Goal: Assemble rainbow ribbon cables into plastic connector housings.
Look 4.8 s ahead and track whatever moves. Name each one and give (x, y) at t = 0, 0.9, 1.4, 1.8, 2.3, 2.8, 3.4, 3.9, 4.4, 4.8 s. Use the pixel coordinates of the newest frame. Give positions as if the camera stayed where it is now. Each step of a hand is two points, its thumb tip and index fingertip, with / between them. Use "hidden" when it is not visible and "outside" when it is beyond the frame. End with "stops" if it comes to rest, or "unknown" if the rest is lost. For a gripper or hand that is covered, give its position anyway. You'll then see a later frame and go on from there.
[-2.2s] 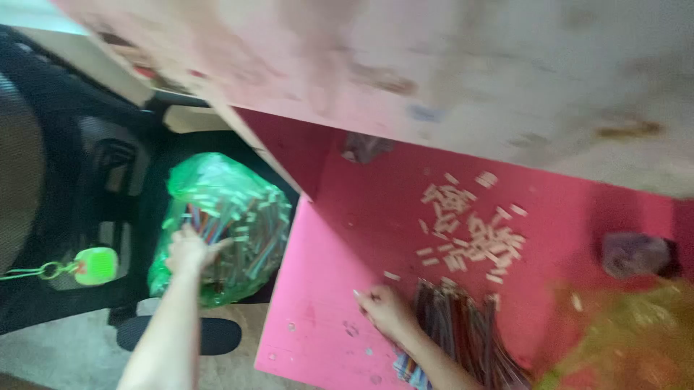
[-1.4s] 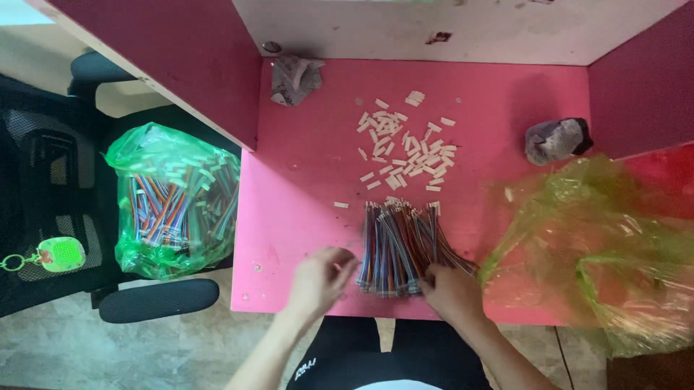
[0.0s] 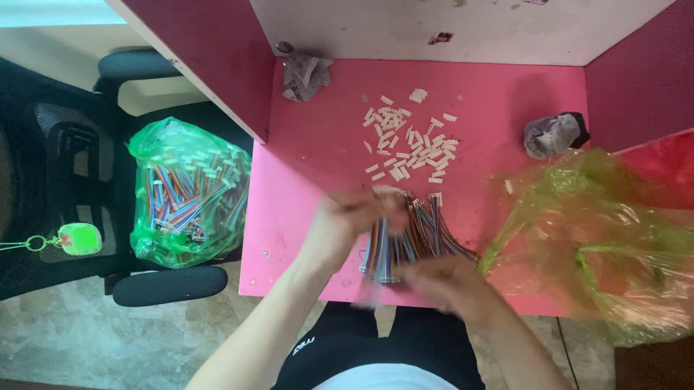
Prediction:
rainbow ribbon cable: (378, 247) (372, 262) (362, 275) (362, 276) (362, 266) (351, 273) stops
handful of white connector housings: hidden (438, 259) (434, 269) (443, 273) (441, 278) (454, 279) (456, 280) (456, 280) (451, 268) (447, 259)
left hand: (382, 205)/(392, 199) (398, 234)/(405, 236) (395, 252)/(405, 254) (398, 258)/(407, 261) (399, 250)/(406, 252) (397, 265)/(401, 270) (402, 265)/(401, 273) (401, 262)/(400, 271) (404, 260)/(403, 269) (405, 267)/(396, 276)
right hand: (402, 284)/(393, 290) (437, 208)/(404, 218) (418, 236)/(394, 226) (424, 251)/(400, 238) (422, 240)/(409, 243) (431, 250)/(416, 247) (432, 252)/(417, 250) (432, 253)/(415, 249) (426, 251)/(411, 245) (411, 263)/(405, 256)

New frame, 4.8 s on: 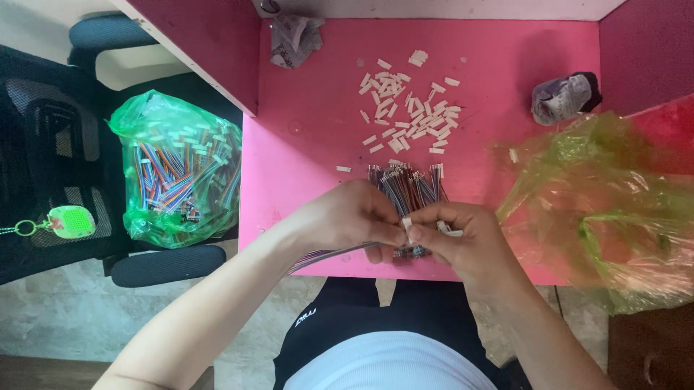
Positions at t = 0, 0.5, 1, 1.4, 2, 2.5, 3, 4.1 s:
rainbow ribbon cable: (343, 248) (347, 242) (347, 232) (343, 239) (308, 202) stops
rainbow ribbon cable: hidden hidden hidden hidden hidden (438, 197) (407, 190) (378, 265)
white connector housing: (408, 226) (406, 230) (403, 224) (399, 224) (344, 178) stops
handful of white connector housings: (448, 229) (445, 234) hidden hidden hidden (482, 266) hidden hidden
left hand: (403, 239)/(394, 248) (393, 241)/(387, 251) (385, 227)/(385, 238) (381, 235)/(377, 238) (358, 204)/(348, 189) (385, 200)/(411, 212) (417, 226)/(426, 227) (413, 227)/(422, 233)
right hand: (410, 234)/(404, 226) (407, 237)/(405, 227) (409, 225)/(404, 219) (402, 228)/(397, 223) (375, 262)/(405, 251) (468, 242)/(468, 245) (421, 246)/(417, 258) (437, 202)/(422, 229)

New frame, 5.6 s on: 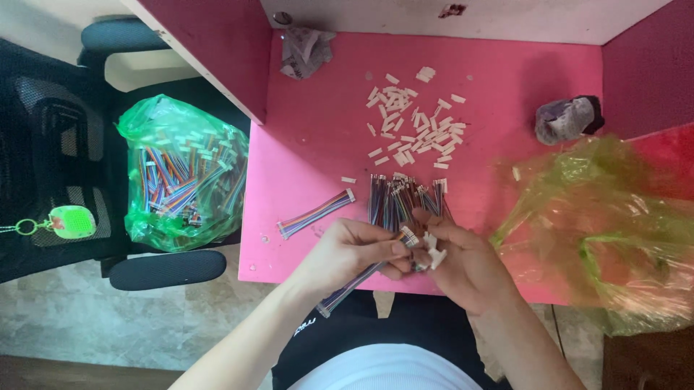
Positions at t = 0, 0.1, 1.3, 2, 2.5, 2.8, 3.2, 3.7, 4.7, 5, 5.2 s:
rainbow ribbon cable: (363, 275) (362, 275) (353, 271) (358, 273) (352, 274) (353, 273) (352, 271) (352, 262) (357, 269) stops
white connector housing: hidden hidden (418, 256) (420, 256) (413, 254) (412, 251) (411, 256) (411, 244) (406, 254) stops
handful of white connector housings: (433, 251) (427, 249) (454, 271) (451, 276) (448, 251) (446, 254) (446, 257) (443, 245) (437, 249) stops
left hand: (398, 246)/(408, 249) (395, 246)/(405, 248) (396, 263)/(397, 269) (400, 264)/(398, 271) (399, 264)/(396, 271) (401, 264)/(397, 271) (395, 261)/(393, 271) (404, 253)/(402, 260) (388, 245)/(386, 237) (387, 248)/(386, 246) (387, 249)/(385, 245)
right hand: (437, 225)/(416, 213) (435, 225)/(413, 218) (430, 258)/(415, 247) (434, 253)/(413, 242) (422, 255)/(412, 243) (411, 257)/(406, 246) (416, 260)/(410, 253) (414, 245)/(409, 240) (408, 254)/(403, 248) (405, 254)/(399, 249) (403, 254)/(397, 250)

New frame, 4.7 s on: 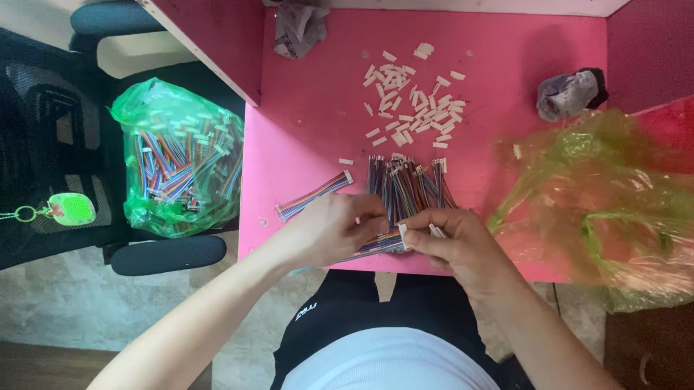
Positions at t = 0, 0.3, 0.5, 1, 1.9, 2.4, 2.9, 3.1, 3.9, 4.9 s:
rainbow ribbon cable: (351, 250) (348, 252) (349, 249) (316, 185) (313, 190) stops
rainbow ribbon cable: hidden hidden hidden hidden (407, 190) (384, 197) (372, 254) (376, 266) (375, 249) (350, 260)
white connector housing: (403, 235) (398, 235) (400, 235) (375, 207) (333, 159) stops
white connector housing: hidden hidden hidden hidden hidden hidden hidden hidden (442, 218) (419, 243)
handful of white connector housings: (436, 231) (431, 231) (431, 231) hidden hidden hidden hidden hidden (454, 239) (452, 260)
left hand: (385, 227)/(384, 220) (384, 230)/(384, 228) (384, 231)/(382, 227) (341, 175)/(330, 163) (404, 235)/(409, 240) (372, 167)/(388, 164) (394, 196)/(404, 196) (418, 233)/(418, 237) (408, 219)/(417, 223) (399, 249)/(402, 256)
right hand: (406, 237)/(402, 230) (403, 236)/(397, 232) (402, 237)/(396, 232) (434, 200)/(421, 211) (416, 244)/(412, 256) (405, 255)/(401, 273) (416, 265)/(402, 262) (429, 208)/(411, 213) (448, 205)/(416, 195) (432, 239)/(414, 234)

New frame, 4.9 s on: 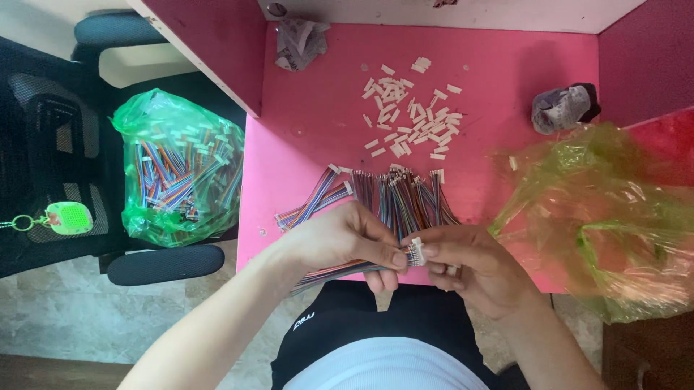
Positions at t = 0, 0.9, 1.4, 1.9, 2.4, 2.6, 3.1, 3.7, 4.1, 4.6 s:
rainbow ribbon cable: (350, 269) (354, 264) (351, 265) (348, 265) (345, 265) (350, 263) (349, 265) (351, 259) (352, 259) (350, 253)
handful of white connector housings: (451, 269) (456, 266) (454, 276) hidden hidden hidden hidden hidden hidden (447, 254)

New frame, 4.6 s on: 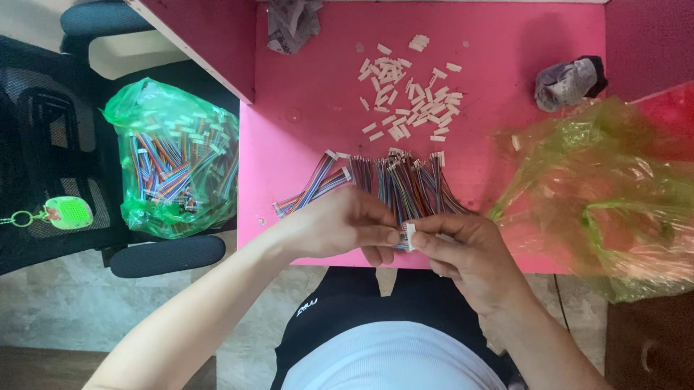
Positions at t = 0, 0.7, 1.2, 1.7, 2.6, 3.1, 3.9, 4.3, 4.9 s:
rainbow ribbon cable: (347, 241) (348, 236) (349, 240) (347, 247) (348, 229) (347, 216) (345, 214) (349, 213) (353, 219)
white connector housing: (410, 236) (412, 226) (410, 225) (404, 238) (408, 225) (416, 220) stops
handful of white connector housings: (446, 238) hidden hidden (444, 243) (449, 251) stops
left hand: (397, 240)/(397, 248) (398, 231)/(392, 236) (399, 224)/(397, 234) (391, 237)/(388, 251) (393, 233)/(391, 224) (387, 226)/(384, 217) (388, 230)/(388, 214) (387, 226)/(387, 214) (380, 235)/(396, 208)
right hand: (417, 237)/(409, 231) (421, 227)/(414, 221) (418, 224)/(412, 215) (408, 241)/(403, 233) (418, 231)/(408, 227) (427, 219)/(415, 215) (427, 218)/(419, 209) (429, 218)/(418, 213) (428, 217)/(420, 214)

